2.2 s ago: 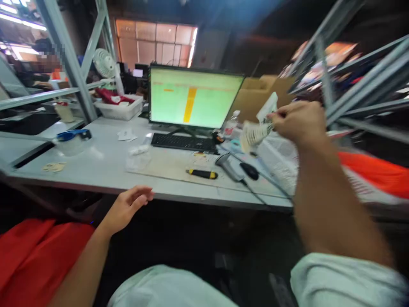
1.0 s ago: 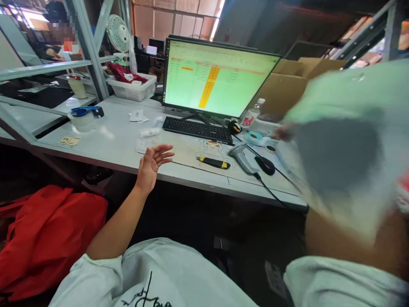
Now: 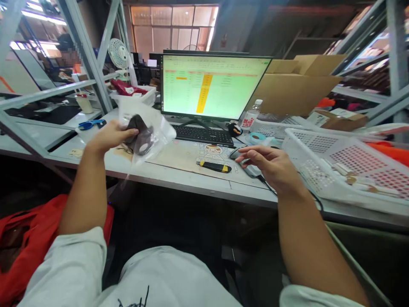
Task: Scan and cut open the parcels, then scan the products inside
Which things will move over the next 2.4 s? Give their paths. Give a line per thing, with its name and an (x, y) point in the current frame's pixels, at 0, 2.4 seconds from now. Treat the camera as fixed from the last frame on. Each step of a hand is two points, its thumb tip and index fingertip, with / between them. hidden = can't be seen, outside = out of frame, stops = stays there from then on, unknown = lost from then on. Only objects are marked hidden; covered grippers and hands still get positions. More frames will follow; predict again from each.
Sbeauty pouch with black item: (142, 135) (132, 153)
left hand: (129, 117)/(130, 128) (170, 143)/(173, 140)
right hand: (246, 153)/(240, 153) (262, 161)/(264, 157)

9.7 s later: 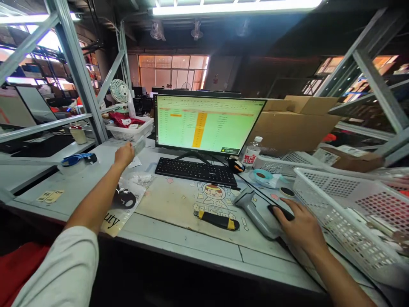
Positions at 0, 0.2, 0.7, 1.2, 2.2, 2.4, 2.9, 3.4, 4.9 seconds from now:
small white sachet: (137, 148) (168, 165) (192, 201) (192, 199) (170, 206) stops
gray barcode scanner: (256, 211) (248, 200) (231, 215) (213, 219) (240, 210) stops
black computer mouse: (282, 212) (285, 223) (285, 223) (285, 223) (281, 212) (281, 212) (275, 212) stops
left hand: (137, 145)/(138, 147) (153, 163)/(153, 162) (178, 195)/(181, 198) (180, 202)/(182, 202) (158, 210)/(159, 202) (159, 211)/(159, 202) (160, 212)/(159, 205) stops
right hand: (274, 205)/(276, 197) (246, 212)/(254, 203) (238, 232)/(239, 231) (219, 237)/(219, 236) (274, 211)/(278, 203) (277, 212)/(278, 204) (271, 212)/(270, 204) stops

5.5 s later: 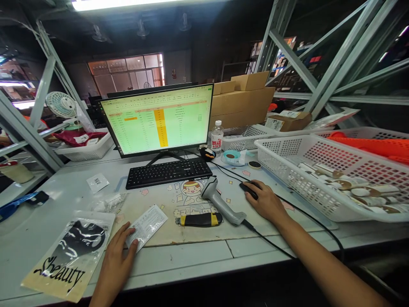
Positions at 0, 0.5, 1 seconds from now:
small white sachet: (147, 226) (147, 227) (156, 219)
left hand: (135, 238)/(135, 229) (135, 238)/(135, 229) (153, 211)/(154, 203)

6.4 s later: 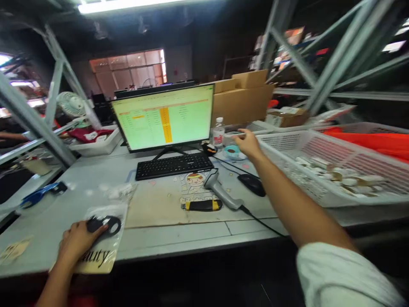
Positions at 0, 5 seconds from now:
orange mesh cloth: (371, 142) (241, 155)
left hand: (109, 221)/(90, 221) (205, 217)/(194, 223)
right hand: (234, 135)/(240, 133) (306, 129)/(302, 130)

